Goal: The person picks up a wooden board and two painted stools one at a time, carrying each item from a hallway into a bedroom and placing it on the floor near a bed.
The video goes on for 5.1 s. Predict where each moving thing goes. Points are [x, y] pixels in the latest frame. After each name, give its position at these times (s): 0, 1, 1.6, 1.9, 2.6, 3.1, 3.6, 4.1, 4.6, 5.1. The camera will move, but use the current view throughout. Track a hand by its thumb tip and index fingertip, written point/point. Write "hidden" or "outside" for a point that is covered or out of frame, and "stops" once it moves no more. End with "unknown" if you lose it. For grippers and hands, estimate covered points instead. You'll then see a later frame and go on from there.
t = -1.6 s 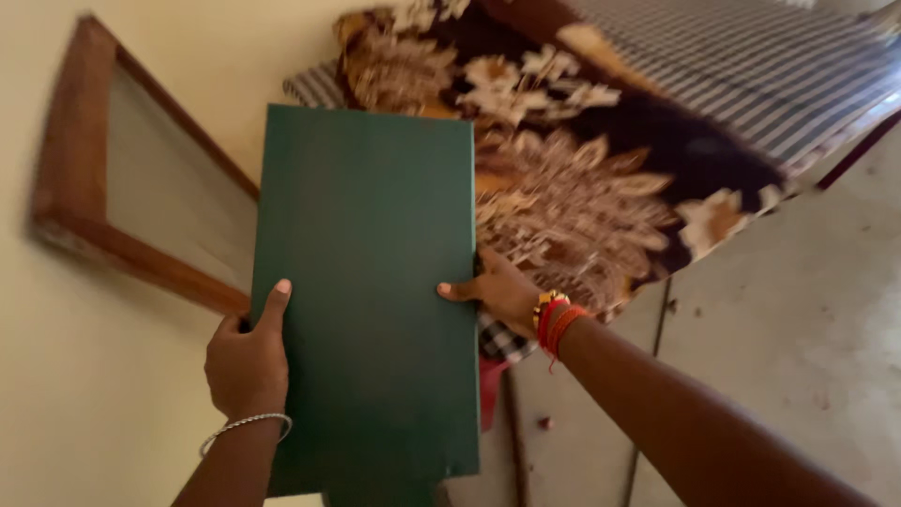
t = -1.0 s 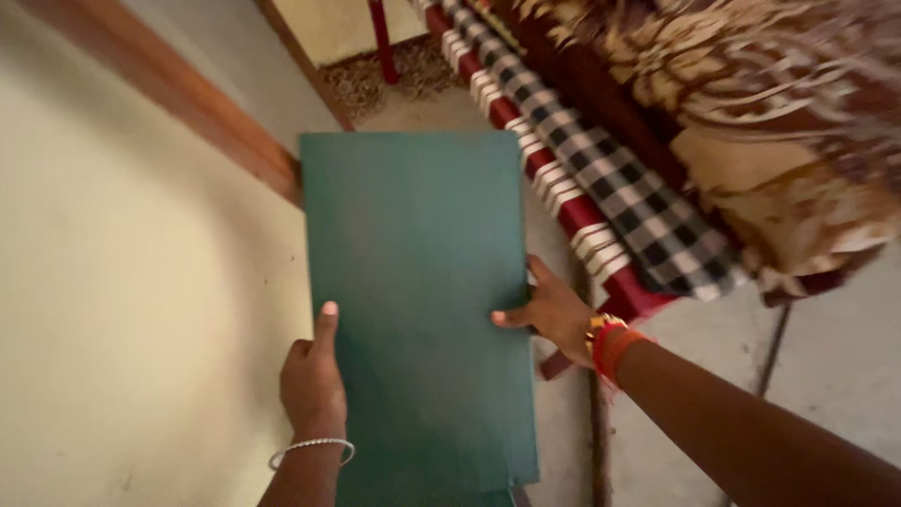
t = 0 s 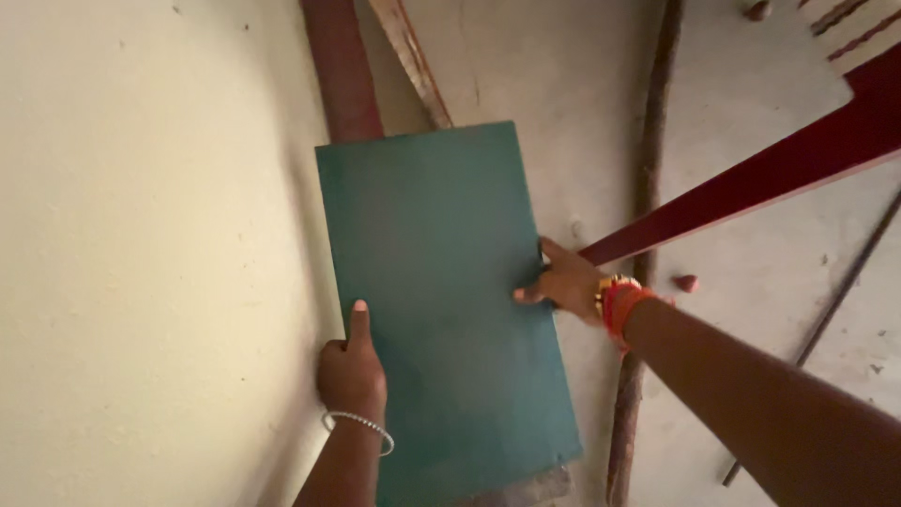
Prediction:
green painted wooden stool: [445, 307] [423, 307] [440, 276] [438, 260] [444, 292] [427, 314] [306, 364] hidden hidden hidden
left hand: [357, 307]/[369, 359] [406, 370]/[374, 348] [419, 326]/[381, 324] [412, 285]/[371, 302] [433, 360]/[422, 268] [440, 375]/[404, 280] [386, 402]/[342, 292] [225, 269]/[224, 264] outside unknown
right hand: [523, 298]/[535, 245] [522, 353]/[540, 269] [540, 337]/[554, 274] [524, 334]/[544, 287] [528, 348]/[540, 298] [509, 357]/[520, 285] [454, 355]/[412, 255] [277, 207]/[244, 178] [53, 66]/outside outside

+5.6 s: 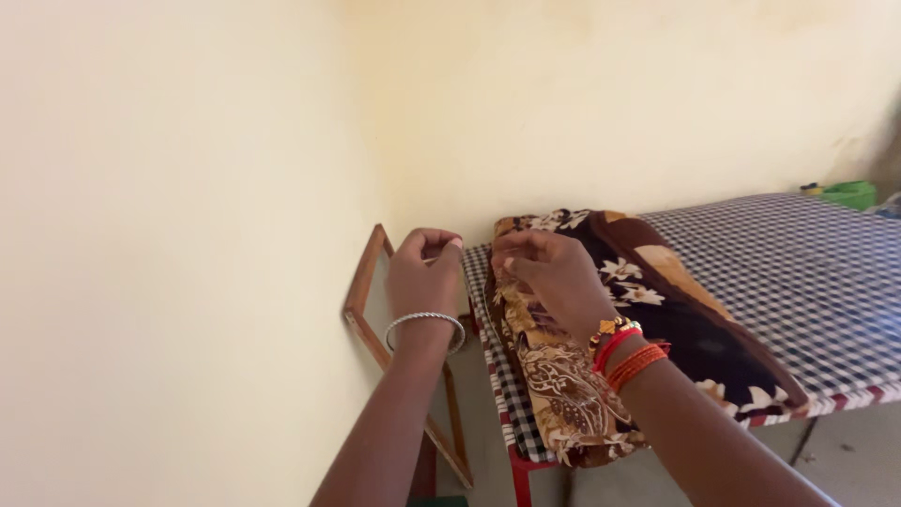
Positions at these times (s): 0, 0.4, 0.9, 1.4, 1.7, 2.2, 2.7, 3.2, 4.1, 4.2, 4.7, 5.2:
left hand: [456, 242]/[453, 247] [413, 242]/[416, 245] [396, 266]/[402, 267] [351, 299]/[356, 295] [298, 335]/[309, 332] [172, 382]/[190, 380] outside outside unknown
right hand: [506, 258]/[495, 249] [495, 262]/[485, 252] [458, 274]/[444, 268] [366, 307]/[355, 303] [317, 337]/[312, 333] [199, 379]/[196, 375] outside/[103, 506] outside unknown

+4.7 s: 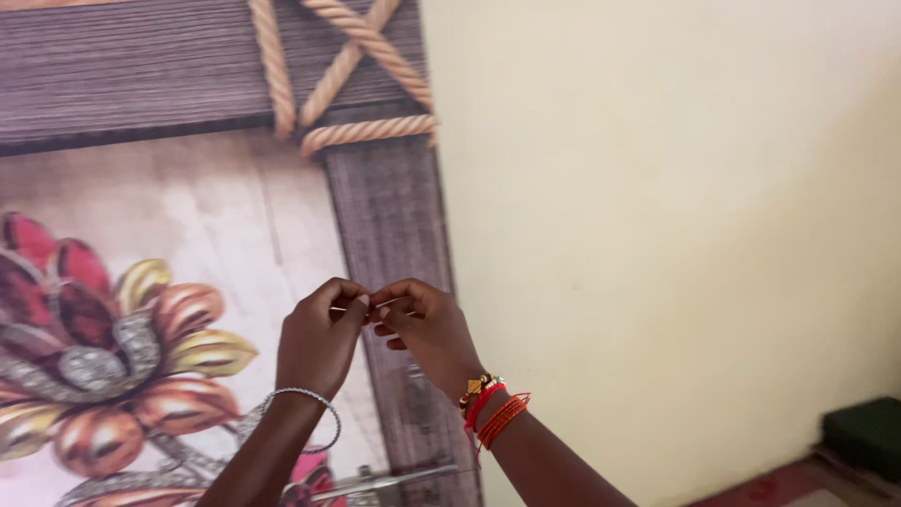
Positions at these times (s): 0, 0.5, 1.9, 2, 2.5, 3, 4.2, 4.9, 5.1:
left hand: [363, 297]/[367, 299] [314, 377]/[318, 380] outside outside outside outside unknown
right hand: [383, 308]/[377, 302] [328, 382]/[325, 379] outside outside outside outside unknown

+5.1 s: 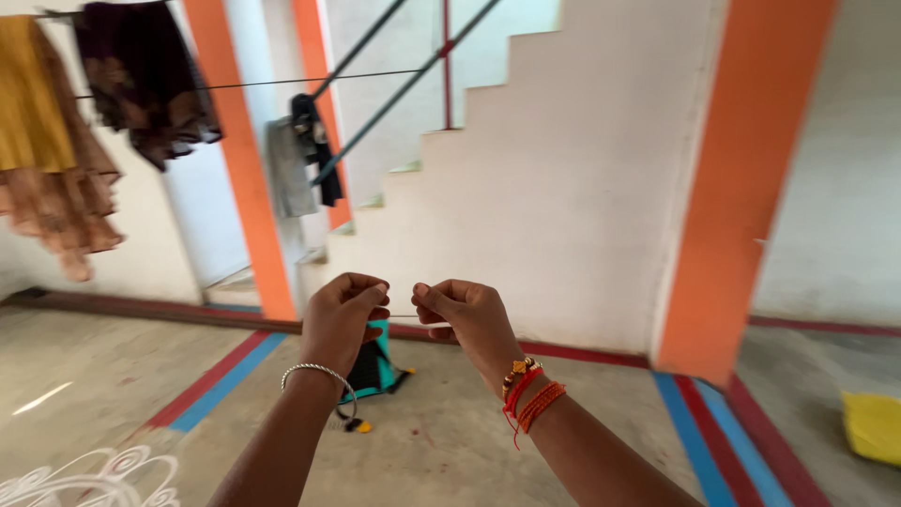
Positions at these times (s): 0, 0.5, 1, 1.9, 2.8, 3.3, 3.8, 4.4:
left hand: [382, 287]/[386, 289] [218, 273]/[225, 276] outside/[6, 303] outside outside outside outside outside
right hand: [419, 285]/[420, 308] [238, 277]/[233, 282] [19, 292]/[10, 307] outside outside outside outside outside

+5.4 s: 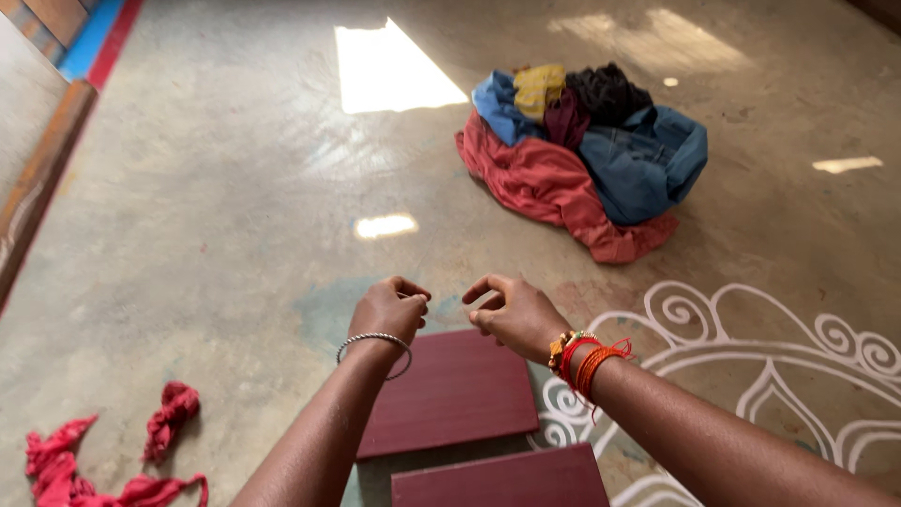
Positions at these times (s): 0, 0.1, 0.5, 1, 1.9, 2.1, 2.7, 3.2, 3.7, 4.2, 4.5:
maroon painted wooden stool: [442, 392] [442, 392] [442, 392] [442, 392] [442, 392] [442, 392] [442, 392] [442, 392] [466, 388] [460, 384] [454, 376]
left hand: [419, 299]/[426, 298] [416, 309]/[423, 308] [434, 332]/[439, 333] [435, 358]/[443, 354] [464, 387]/[453, 377] [465, 400]/[449, 382] [456, 407]/[409, 401] [456, 389]/[411, 406] [442, 397]/[381, 440] [453, 398]/[458, 430] [433, 369]/[425, 400]
right hand: [473, 315]/[469, 303] [485, 325]/[477, 311] [494, 363]/[488, 350] [510, 387]/[505, 369] [528, 427]/[520, 387] [526, 435]/[518, 377] [522, 454]/[506, 396] [541, 497]/[504, 410] outside/[513, 418] [553, 468]/[533, 401] [550, 447]/[528, 388]

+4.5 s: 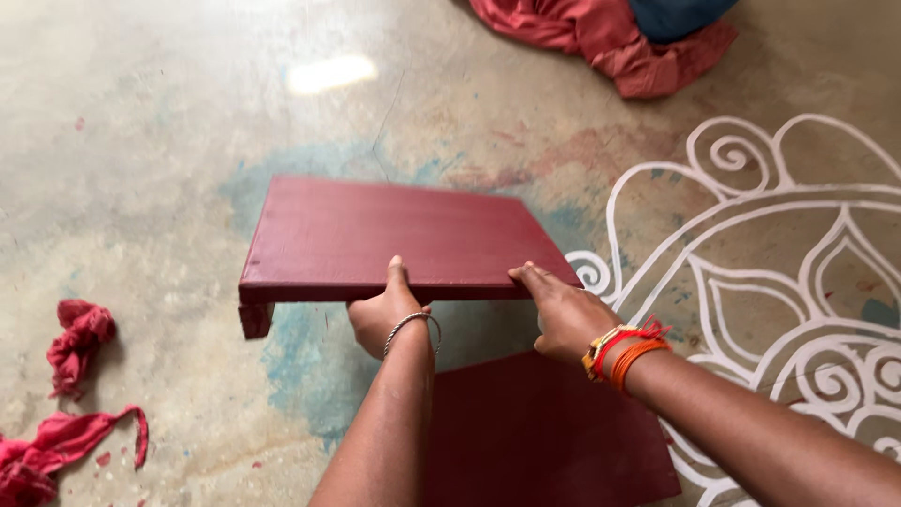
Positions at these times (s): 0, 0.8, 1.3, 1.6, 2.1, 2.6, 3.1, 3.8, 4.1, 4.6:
maroon painted wooden stool: [408, 239] [406, 206] outside hidden hidden hidden hidden hidden hidden hidden
left hand: [397, 258]/[392, 299] [398, 235]/[388, 260] [363, 92]/[361, 142] outside/[310, 38] unknown
right hand: [550, 337]/[519, 273] [566, 262]/[520, 230] [597, 130]/[553, 104] outside outside unknown

